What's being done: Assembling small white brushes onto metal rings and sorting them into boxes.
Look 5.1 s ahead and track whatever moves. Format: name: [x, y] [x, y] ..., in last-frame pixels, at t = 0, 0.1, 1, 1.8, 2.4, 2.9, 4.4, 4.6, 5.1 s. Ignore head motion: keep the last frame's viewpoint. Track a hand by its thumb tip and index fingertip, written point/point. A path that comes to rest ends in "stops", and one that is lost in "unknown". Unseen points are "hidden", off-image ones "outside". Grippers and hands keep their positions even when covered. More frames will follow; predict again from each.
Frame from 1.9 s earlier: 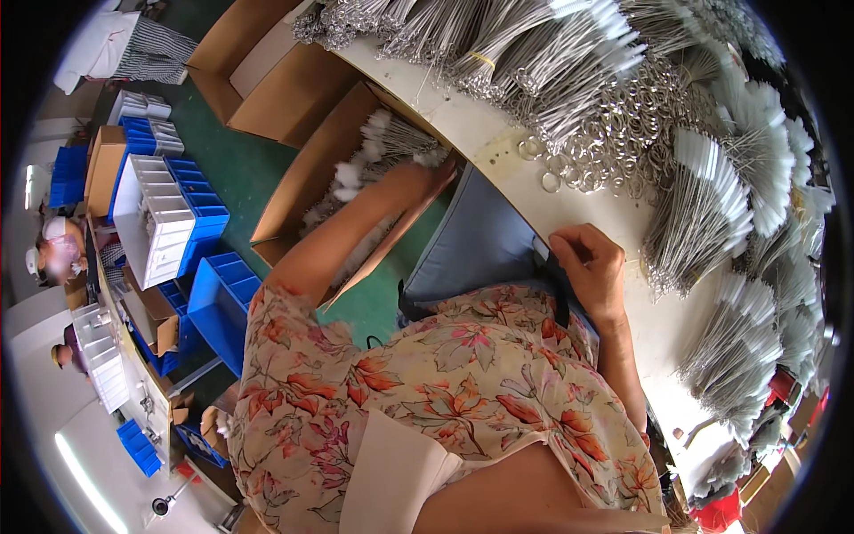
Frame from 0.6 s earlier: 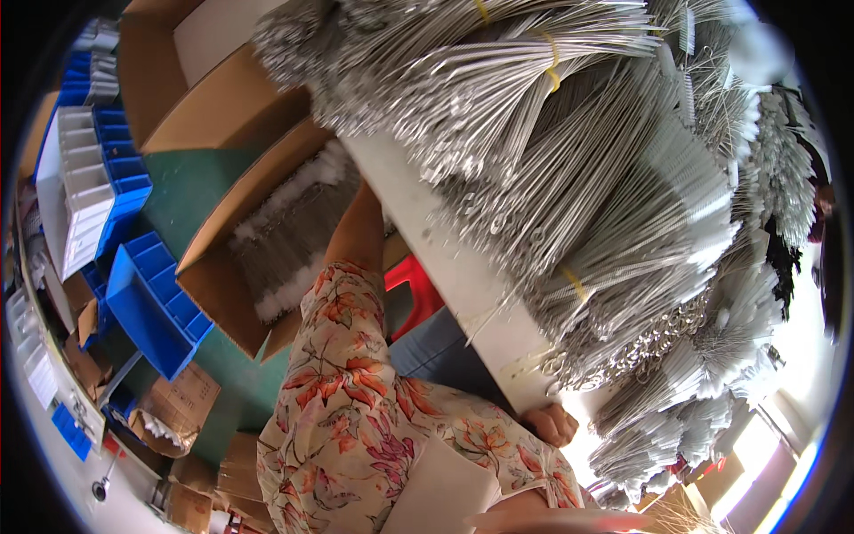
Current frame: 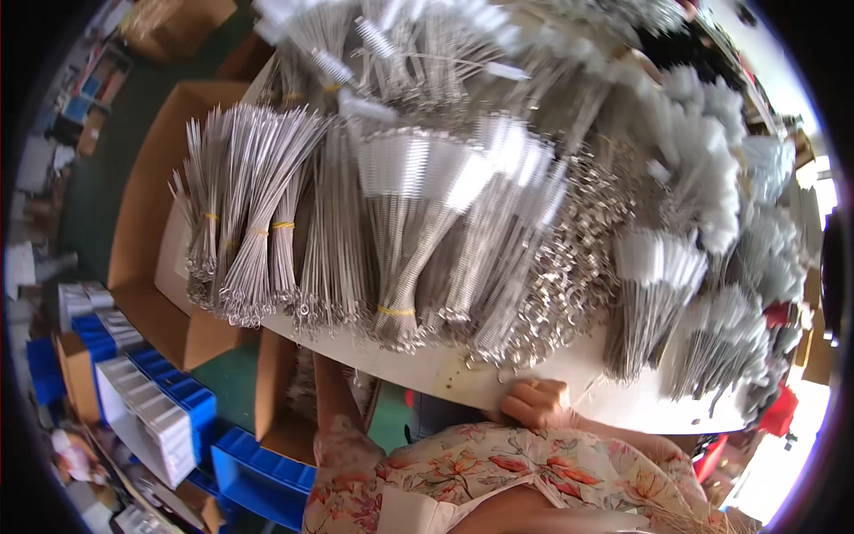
bunch of small white wire brushes: hidden hidden outside [489, 28] outside [571, 150] [631, 411] [670, 399] [632, 443]
left hand: [277, 332]/[290, 331] [252, 349]/[265, 346] outside [512, 55]/[502, 59] outside [583, 151]/[577, 165] [663, 377]/[680, 367] [646, 391]/[687, 372] [617, 443]/[629, 436]
right hand: [497, 406]/[514, 408] [488, 404]/[508, 404] [701, 183]/[694, 185] [753, 225]/[751, 225] [789, 219]/[782, 221] [713, 214]/[715, 206] [696, 332]/[686, 327] [693, 355]/[679, 356] [615, 427]/[604, 428]

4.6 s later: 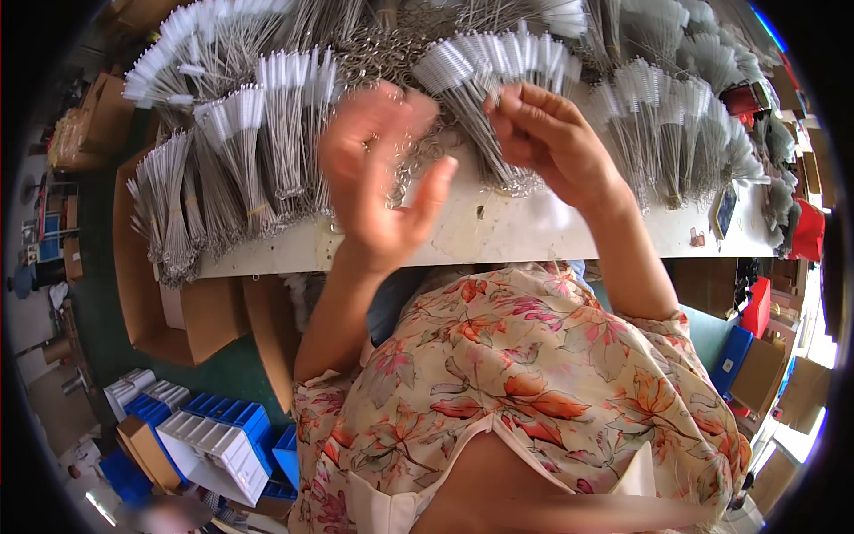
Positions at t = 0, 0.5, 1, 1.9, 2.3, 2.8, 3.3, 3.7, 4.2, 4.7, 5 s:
bunch of small white wire brushes: [531, 167] [517, 242] [530, 178] [505, 180] [504, 186] [514, 206] [629, 202] [604, 203] [519, 163] [571, 158] [558, 157]
metal ring: hidden hidden hidden hidden hidden hidden hidden [412, 115] [451, 129] [452, 166] [450, 164]
left hand: [450, 160]/[412, 97] [485, 245]/[474, 223] [498, 193]/[483, 170] [487, 184]/[474, 179] [475, 186]/[463, 179] [488, 193]/[480, 174] [425, 156]/[428, 147] [414, 123]/[406, 123] [447, 126]/[449, 123] [442, 174]/[451, 131] [448, 182]/[450, 132]
right hand: [515, 102]/[492, 112] [482, 230]/[479, 239] [528, 163]/[514, 163] [496, 173]/[494, 175] [494, 178]/[490, 180] [506, 197]/[499, 220] [578, 202]/[572, 204] [555, 193]/[551, 192] [475, 159]/[473, 148] [479, 203]/[475, 184] [479, 203]/[472, 190]

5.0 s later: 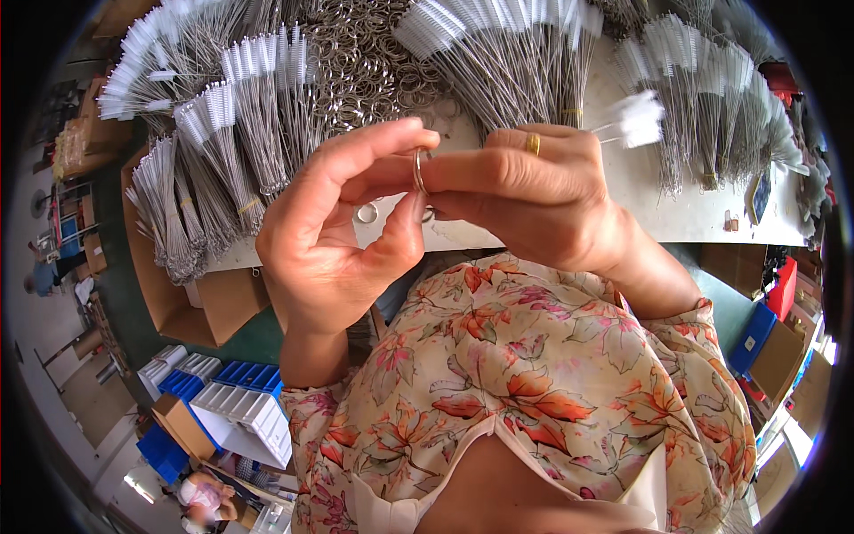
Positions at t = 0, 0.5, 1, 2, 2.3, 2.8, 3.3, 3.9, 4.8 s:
bunch of small white wire brushes: [567, 147] [526, 217] [534, 166] [490, 163] [484, 169] [484, 176] [486, 179] [517, 182] [527, 187]
metal ring: [419, 170] [429, 182] [419, 171] [431, 152] [427, 153] [417, 148] [428, 154] [430, 166] [430, 220]
left hand: [420, 189]/[413, 130] [412, 176]/[409, 144] [419, 190]/[399, 132] [420, 162]/[406, 117] [410, 162]/[402, 115] [388, 164]/[388, 102] [420, 168]/[413, 117] [418, 178]/[424, 127] [302, 88]/[292, 98]
right hand: [466, 206]/[453, 195] [466, 236]/[454, 216] [460, 219]/[453, 196] [465, 140]/[437, 158] [451, 153]/[441, 154] [455, 175]/[449, 162] [449, 150]/[445, 145] [451, 170]/[457, 154] [471, 228]/[443, 214]

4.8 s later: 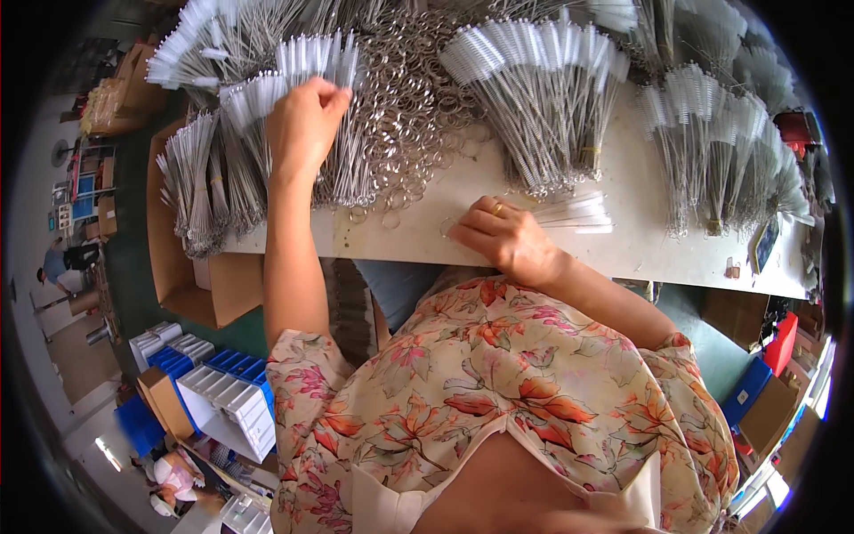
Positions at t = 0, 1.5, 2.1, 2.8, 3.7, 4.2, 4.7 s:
bunch of thin white wire brushes: hidden hidden [242, 98] [466, 91] [483, 174] [546, 275] [659, 251]
left hand: [347, 93]/[336, 100] [189, 165]/[192, 169] [234, 99]/[253, 97] [498, 100]/[493, 65] [535, 303]/[498, 24] [527, 270]/[514, 244] [437, 229]/[428, 226]
right hand: [484, 246]/[461, 229] [761, 143]/[756, 142] [768, 182]/[771, 184] [533, 151]/[470, 46] [462, 158]/[451, 170] [522, 252]/[518, 274] [614, 233]/[609, 227]

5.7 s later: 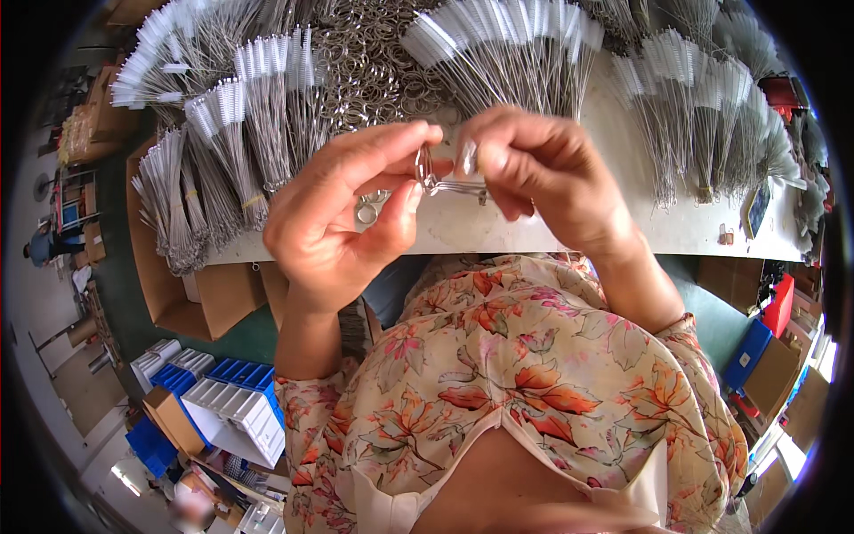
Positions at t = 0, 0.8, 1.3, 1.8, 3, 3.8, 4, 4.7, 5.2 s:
bunch of small white wire brushes: [480, 191] [486, 210] [397, 152] [390, 188] [311, 256] hidden hidden hidden hidden
metal ring: [424, 163] [413, 120] [395, 122] [334, 153] hidden hidden hidden hidden hidden
bunch of thin white wire brushes: [514, 180] [483, 194] [405, 148] [389, 197] [314, 254] hidden hidden hidden hidden
bunch of small white wire brushes: hidden hidden hidden hidden hidden hidden [195, 16] outside outside
left hand: [413, 179]/[414, 131] [381, 119]/[389, 59] [383, 121]/[374, 102] [303, 139]/[341, 126] [319, 236]/[314, 234] [217, 20]/[203, 28] [216, 23]/[208, 29] outside outside
right hand: [476, 164]/[457, 175] [455, 146]/[442, 135] [433, 130]/[423, 123] [406, 166]/[397, 153] [428, 234]/[426, 228] [556, 94]/[542, 81] outside unknown

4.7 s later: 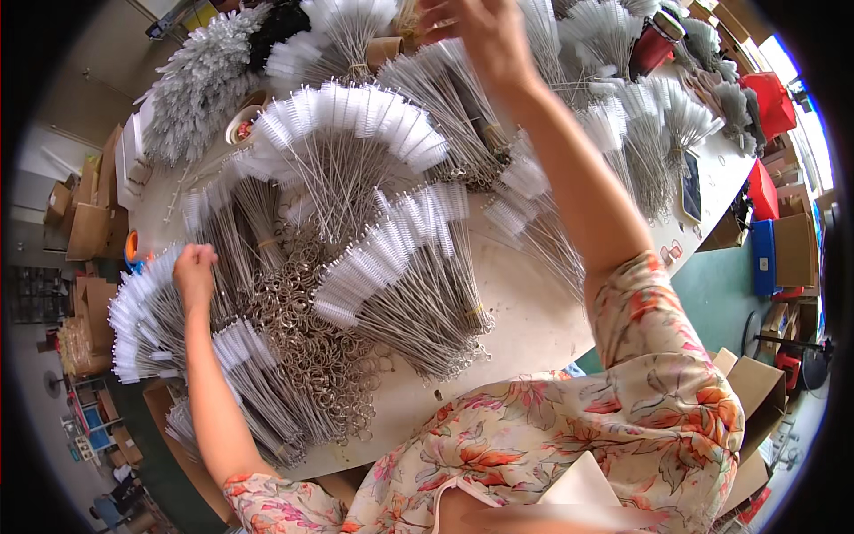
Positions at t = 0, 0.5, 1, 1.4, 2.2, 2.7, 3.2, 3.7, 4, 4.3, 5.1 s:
bunch of small white wire brushes: [180, 260] [169, 328] [226, 415] [247, 431] [404, 444] [517, 343] [459, 401] [444, 437] [480, 466] [585, 325] [504, 385]
left hand: [206, 246]/[206, 251] [179, 345]/[185, 323] [238, 435]/[253, 424] [267, 444]/[280, 433] [394, 406]/[381, 425] [485, 393]/[489, 389] [446, 416]/[428, 400] [428, 440]/[413, 427] [476, 476]/[460, 469] [392, 385]/[386, 382] [386, 365]/[379, 364]
right hand: outside/[427, 0] [508, 45]/[512, 40] [433, 88]/[439, 83] [448, 60]/[456, 52] [410, 342]/[391, 346] [503, 319]/[500, 338] [451, 401]/[452, 398] [432, 435]/[435, 432] [462, 470]/[477, 475] [525, 361]/[525, 361] [460, 406]/[455, 403]

